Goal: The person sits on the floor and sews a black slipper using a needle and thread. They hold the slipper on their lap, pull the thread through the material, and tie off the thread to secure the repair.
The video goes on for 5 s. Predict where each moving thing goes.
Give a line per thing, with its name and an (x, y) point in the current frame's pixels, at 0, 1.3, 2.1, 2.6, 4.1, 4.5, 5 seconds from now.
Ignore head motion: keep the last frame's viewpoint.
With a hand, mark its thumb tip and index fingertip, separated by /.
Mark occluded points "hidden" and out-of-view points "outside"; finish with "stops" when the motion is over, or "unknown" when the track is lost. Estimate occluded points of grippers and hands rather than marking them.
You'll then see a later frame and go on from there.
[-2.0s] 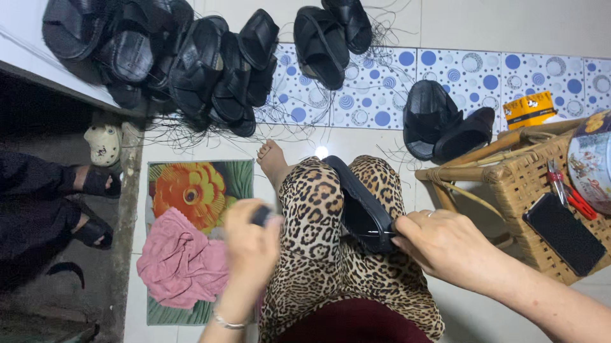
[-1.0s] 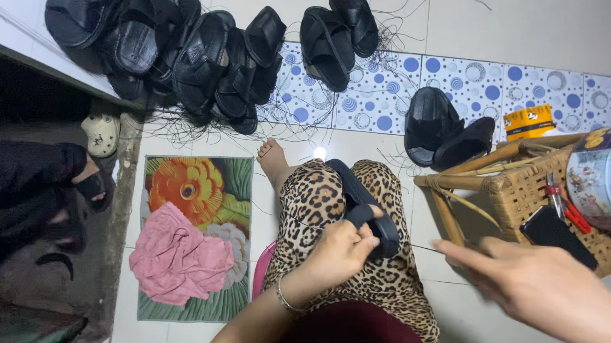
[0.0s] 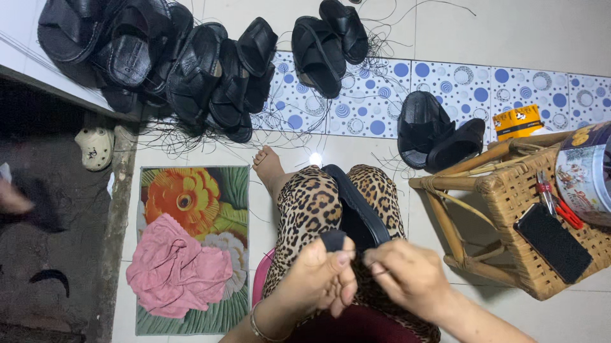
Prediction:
sewing awl needle: hidden (419, 215) (392, 242) (396, 246) (386, 241) (386, 244) (391, 245)
black sewing thread: (361, 259) (382, 239) (309, 242) (371, 243) (370, 242) (377, 246) (369, 247)
left hand: (348, 250)/(346, 261) (367, 239)/(343, 257) (247, 215)/(241, 216) (381, 255)/(362, 212) (356, 263)/(358, 256) (380, 263)/(379, 239) (363, 251)/(356, 221)
right hand: (378, 260)/(376, 255) (405, 212)/(409, 235) (412, 257)/(385, 234) (430, 255)/(390, 239) (396, 252)/(389, 236) (408, 257)/(393, 242) (411, 257)/(387, 238)

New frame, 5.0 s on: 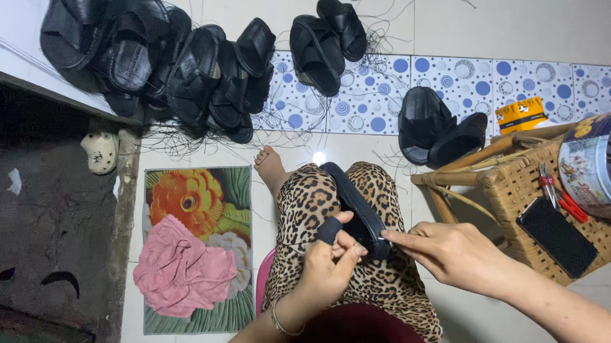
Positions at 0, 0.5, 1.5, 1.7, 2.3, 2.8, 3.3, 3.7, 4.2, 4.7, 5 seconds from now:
sewing awl needle: (390, 241) (389, 243) (400, 253) (433, 240) (408, 256) (415, 250) (421, 245) (412, 206) (398, 224) (403, 216) (409, 232)
black sewing thread: (367, 244) (366, 248) (385, 249) (404, 237) (359, 248) (417, 224) (390, 243) (380, 237) hidden hidden hidden
left hand: (361, 248)/(353, 218) (367, 255)/(358, 224) (368, 242)/(369, 200) (349, 225)/(353, 196) (343, 242)/(342, 225) (255, 219)/(254, 205) (367, 256)/(358, 240) (361, 237)/(339, 253) (344, 265)/(331, 271) (294, 241)/(291, 232) (370, 296)/(350, 296)
right hand: (410, 253)/(385, 234) (426, 253)/(387, 233) (444, 264)/(400, 242) (448, 255)/(425, 220) (390, 264)/(371, 257) (568, 156)/(572, 153) (396, 246)/(402, 256) (396, 207)/(399, 229) (368, 238)/(359, 215) (389, 223)/(382, 199) (390, 228)/(389, 205)

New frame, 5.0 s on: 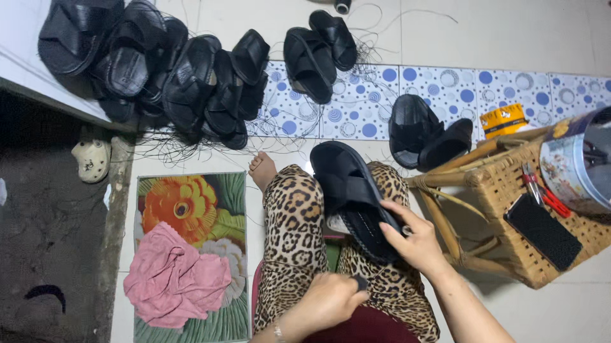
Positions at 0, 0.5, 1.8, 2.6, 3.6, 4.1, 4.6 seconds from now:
sewing awl needle: (403, 229) (423, 238) (379, 250) (374, 249) hidden hidden (387, 243)
left hand: (367, 294)/(347, 296) (259, 239)/(247, 239) (373, 260)/(358, 223) (365, 273)/(365, 271) (352, 241)/(353, 220) (345, 249)/(353, 242) (324, 236)/(342, 234)
right hand: (384, 226)/(383, 204) (419, 239)/(407, 211) (393, 260)/(378, 247) (382, 256)/(391, 250) (393, 256)/(403, 272) (394, 234)/(394, 240) (388, 247)/(381, 222)

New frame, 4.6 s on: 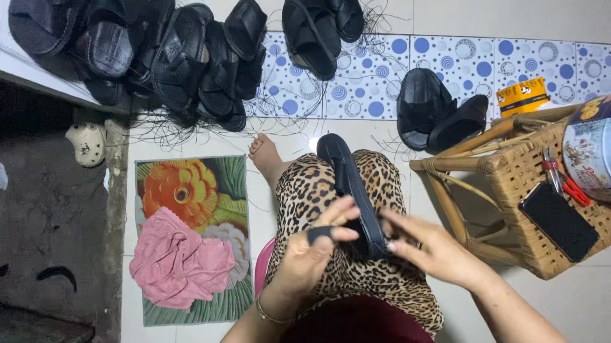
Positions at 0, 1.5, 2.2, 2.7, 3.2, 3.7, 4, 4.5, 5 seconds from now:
sewing awl needle: (393, 238) (382, 237) (390, 238) (378, 235) (380, 235) (380, 233) (380, 235) (376, 238) (436, 241)
black sewing thread: (368, 240) (359, 241) (359, 241) (359, 241) (341, 240) (361, 242) (367, 240) (359, 237) (408, 238)
left hand: (326, 240)/(346, 236) (361, 249)/(328, 198) (384, 254)/(351, 226) (378, 251)/(351, 225) (310, 240)/(290, 247) (354, 245)/(337, 256) (370, 253)/(352, 249) (351, 240)/(357, 230) (353, 226)/(360, 208)
right hand: (395, 243)/(388, 215) (407, 247)/(381, 230) (431, 243)/(389, 232) (387, 241)/(386, 232) (390, 243)/(388, 230) (390, 241)/(388, 226) (388, 245)/(395, 234) (386, 246)/(386, 235) (457, 255)/(436, 209)

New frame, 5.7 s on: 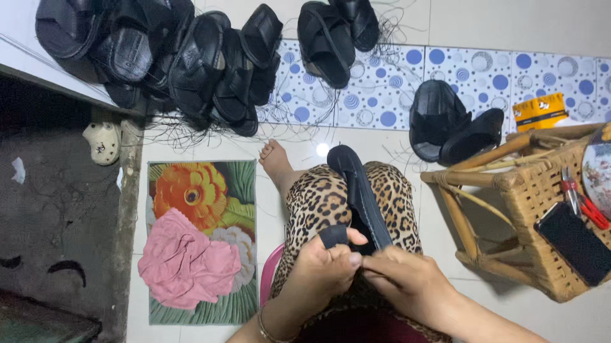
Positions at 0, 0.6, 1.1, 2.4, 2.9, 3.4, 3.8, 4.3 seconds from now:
black slipper: (361, 202) (361, 206) (361, 206) (362, 203) (359, 197) (360, 204) (362, 203) (373, 207)
sewing awl needle: hidden hidden hidden (394, 249) (390, 247) (384, 246) (383, 246) (412, 245)
black sewing thread: (364, 259) (377, 242) (315, 244) hidden hidden (368, 248) (368, 247) (379, 244)
left hand: (357, 256)/(361, 241) (339, 261)/(360, 255) (228, 202)/(243, 214) (384, 271)/(362, 216) (385, 266)/(369, 216) (365, 262)/(364, 248) (361, 250)/(368, 245) (352, 243)/(355, 233)
right hand: (376, 275)/(365, 262) (409, 236)/(398, 217) (410, 241)/(408, 270) (417, 257)/(388, 243) (408, 254)/(391, 243) (396, 252)/(409, 248) (398, 255)/(405, 249) (439, 260)/(409, 241)

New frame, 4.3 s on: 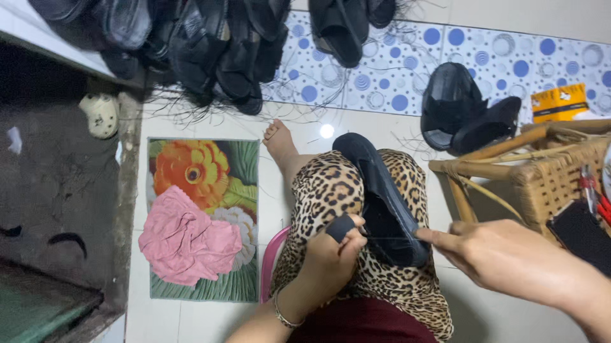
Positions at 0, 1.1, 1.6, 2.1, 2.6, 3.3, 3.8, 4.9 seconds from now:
black slipper: (384, 200) (371, 198) (370, 208) (370, 208) (370, 208) (373, 205) (370, 199) (374, 206)
sewing awl needle: (420, 240) hidden hidden hidden (454, 244) (398, 254) (395, 250) (404, 261)
black sewing thread: (387, 238) (374, 269) (402, 252) (341, 247) hidden hidden hidden hidden
left hand: (359, 236)/(362, 227) (370, 267)/(374, 248) (357, 275)/(370, 263) (286, 201)/(300, 221) (340, 274)/(323, 272) (391, 274)/(371, 222) (392, 272)/(379, 219) (374, 259)/(380, 244)
right hand: (448, 258)/(417, 236) (379, 277)/(375, 271) (440, 232)/(444, 205) (421, 229)/(414, 253) (430, 240)/(424, 193) (420, 263)/(393, 249) (412, 259)/(394, 247) (433, 273)/(401, 250)

